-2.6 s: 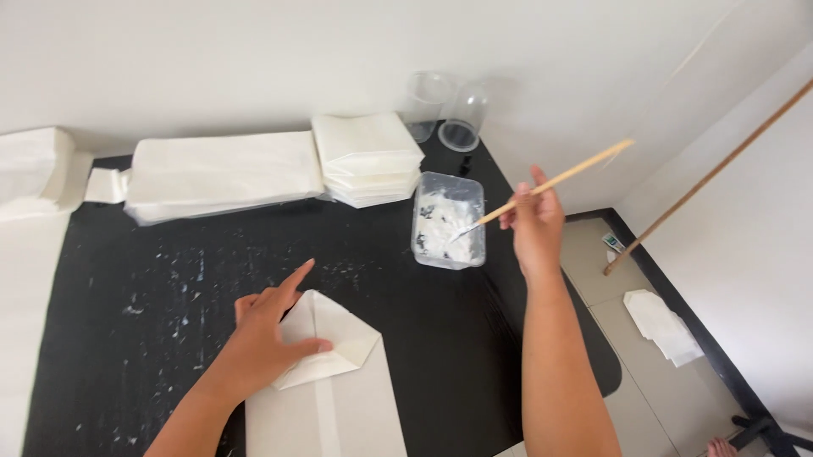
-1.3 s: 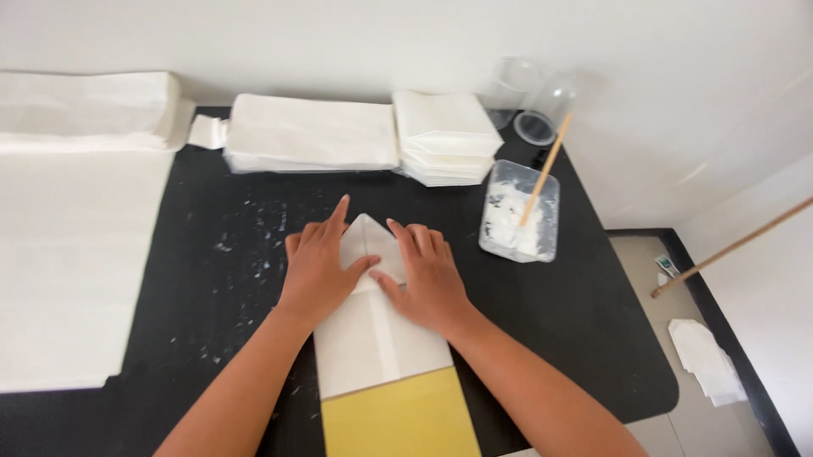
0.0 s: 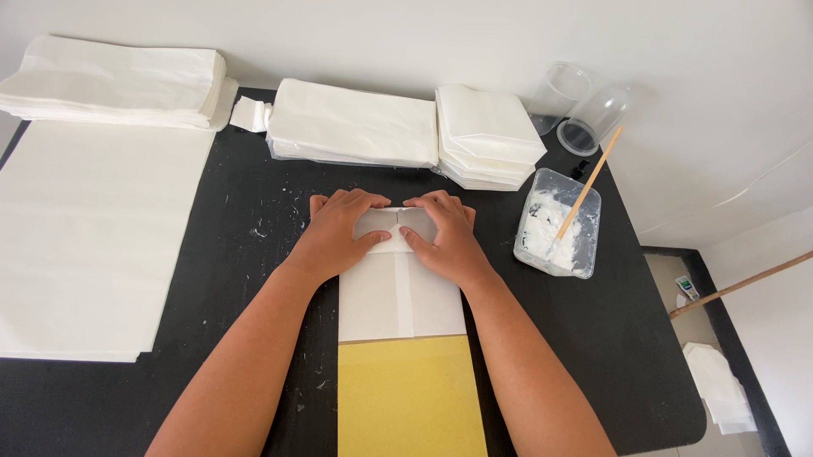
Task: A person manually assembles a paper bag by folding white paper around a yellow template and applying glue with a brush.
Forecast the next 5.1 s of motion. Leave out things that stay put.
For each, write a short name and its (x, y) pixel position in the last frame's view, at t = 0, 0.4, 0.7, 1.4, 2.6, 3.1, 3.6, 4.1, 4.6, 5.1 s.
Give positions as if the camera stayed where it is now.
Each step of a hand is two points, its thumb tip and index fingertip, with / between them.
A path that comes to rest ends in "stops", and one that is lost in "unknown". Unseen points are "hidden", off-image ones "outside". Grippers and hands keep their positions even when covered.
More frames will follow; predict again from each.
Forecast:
left hand: (384, 238)/(390, 206) (388, 239)/(389, 231) (393, 250)/(392, 239) (390, 248)/(369, 217) (391, 247)/(374, 217) (394, 251)/(393, 237) (390, 247)/(372, 212) (395, 251)/(397, 238) (406, 259)/(404, 233) (391, 255)/(393, 241)
right hand: (404, 232)/(404, 208) (397, 260)/(401, 227) (395, 260)/(402, 236) (398, 246)/(414, 214) (426, 220)/(425, 218) (425, 214)/(445, 182) (424, 211)/(439, 186) (422, 214)/(430, 188) stops

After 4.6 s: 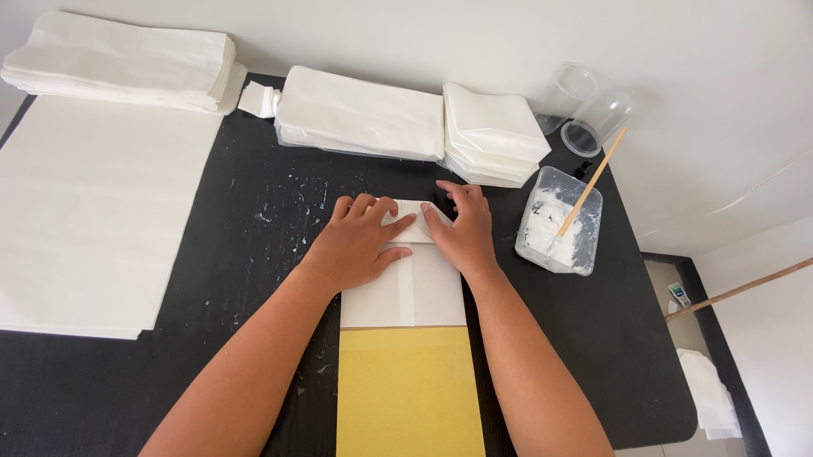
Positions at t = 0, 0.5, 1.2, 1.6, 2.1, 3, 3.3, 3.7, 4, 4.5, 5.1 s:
white paper bag: (403, 265) (402, 265) (402, 265) (403, 264) (402, 264) (402, 263) (403, 262) (403, 270) (399, 278) (422, 217) (439, 172)
yellow cardboard template: (404, 330) (404, 330) (404, 330) (404, 330) (404, 330) (404, 330) (404, 330) (399, 340) (394, 355) (372, 280) (356, 187)
left hand: (411, 249)/(408, 225) (396, 245)/(397, 232) (392, 242)/(391, 225) (389, 238)/(383, 216) (387, 237)/(381, 212) (385, 240)/(376, 212) (384, 244)/(379, 192) (386, 219)/(375, 182) (390, 209)/(376, 182) (253, 116)/(339, 139) (259, 194)/(265, 192)
right hand: (424, 208)/(436, 185) (429, 208)/(437, 185) (422, 212)/(422, 205) (413, 226)/(411, 224) (417, 221)/(417, 217) (412, 238)/(417, 215) (412, 263)/(411, 206) (429, 236)/(428, 201) (424, 225)/(423, 193) (484, 173)/(495, 157) (516, 170)/(529, 173)

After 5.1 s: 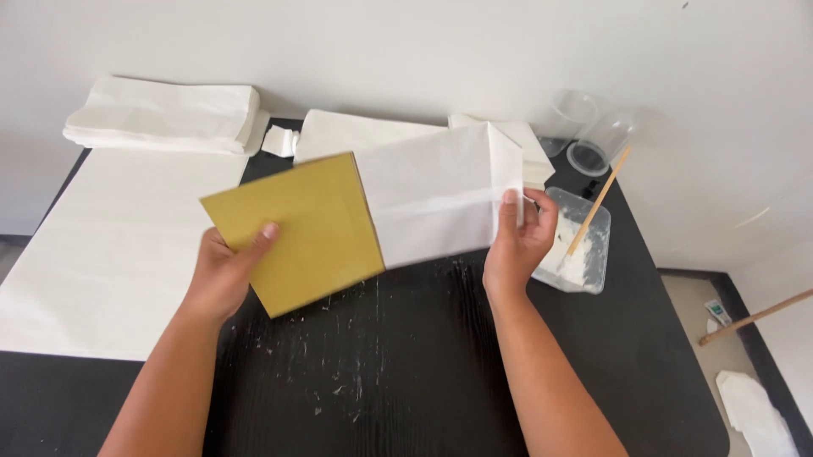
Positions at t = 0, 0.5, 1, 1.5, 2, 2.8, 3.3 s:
white paper bag: (438, 197) (427, 206) (431, 206) (524, 172) (546, 134) (485, 140) (485, 140)
yellow cardboard template: (362, 213) (348, 218) (344, 217) (262, 201) (282, 152) (324, 187) (316, 187)
left hand: (276, 223)/(283, 222) (257, 210)/(260, 217) (234, 223)/(243, 207) (137, 206)/(138, 188) (190, 199)/(198, 202) (250, 216)/(265, 224) (228, 236)/(241, 219)
right hand: (513, 191)/(526, 193) (503, 198)/(495, 201) (512, 200)/(504, 205) (600, 194)/(587, 199) (591, 195)/(593, 173) (503, 157)/(533, 141) (487, 416)/(480, 386)

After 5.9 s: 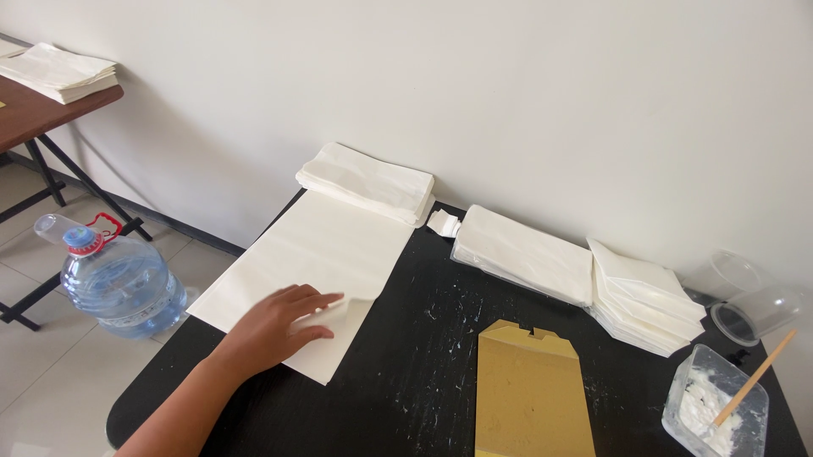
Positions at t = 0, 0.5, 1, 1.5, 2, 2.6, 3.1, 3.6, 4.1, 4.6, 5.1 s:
white paper sheet: (318, 269) (318, 269) (316, 273) (315, 268) (313, 265) (312, 265) (310, 260) (303, 259) (288, 259) (298, 285) (426, 326)
left hand: (332, 340)/(340, 299) (297, 328)/(321, 313) (321, 325)/(324, 315) (325, 321)/(328, 298) (316, 298)/(323, 285) (328, 324)/(325, 301) (308, 298)/(311, 288) (305, 297)/(311, 302) (283, 280)/(293, 288) (242, 324)/(254, 324) (257, 349)/(242, 344)

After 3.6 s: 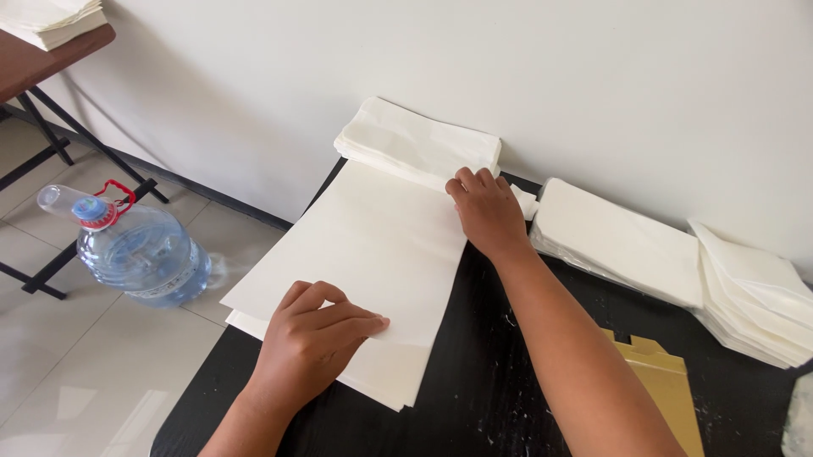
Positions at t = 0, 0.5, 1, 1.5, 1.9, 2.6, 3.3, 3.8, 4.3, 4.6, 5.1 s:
yellow cardboard template: (661, 406) (661, 406) (661, 406) (661, 406) (661, 406) (661, 406) outside outside (526, 377) (481, 414) outside
white paper sheet: (362, 260) (346, 261) (366, 313) outside outside (702, 409) (669, 412) (662, 405) (692, 422) (730, 438) (730, 438)
left hand: (373, 317)/(383, 324) (351, 304)/(365, 315) (311, 383)/(325, 379) (347, 447)/(324, 435) (613, 363)/(598, 349) (565, 307)/(558, 306) (579, 313)/(587, 306) (546, 297)/(548, 295) (445, 249)/(435, 232) (465, 249)/(464, 224) (602, 290)/(604, 293)
right hand: (475, 203)/(459, 192) (482, 190)/(465, 203) (448, 297)/(434, 275) outside outside (752, 403)/(782, 370) (691, 410)/(698, 361) (694, 408)/(692, 366) (688, 411)/(689, 362) (693, 400)/(706, 356) (698, 395)/(706, 362)

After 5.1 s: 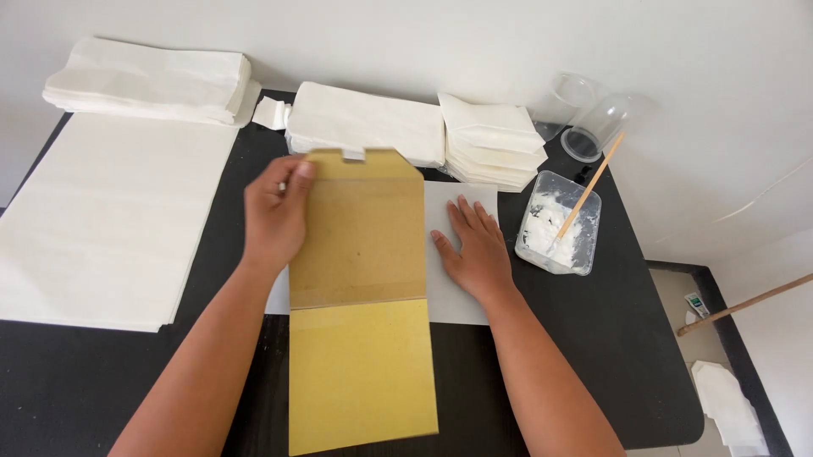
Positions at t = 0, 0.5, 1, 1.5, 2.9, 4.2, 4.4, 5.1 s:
yellow cardboard template: (360, 301) (367, 307) (373, 314) (379, 319) (386, 321) stops
left hand: (301, 164)/(311, 167) (335, 183)/(336, 189) (344, 191)/(343, 198) (348, 195)/(345, 206) (356, 216)/(352, 213) (357, 217)/(353, 217) (357, 217)/(354, 217) (375, 233)/(370, 201)

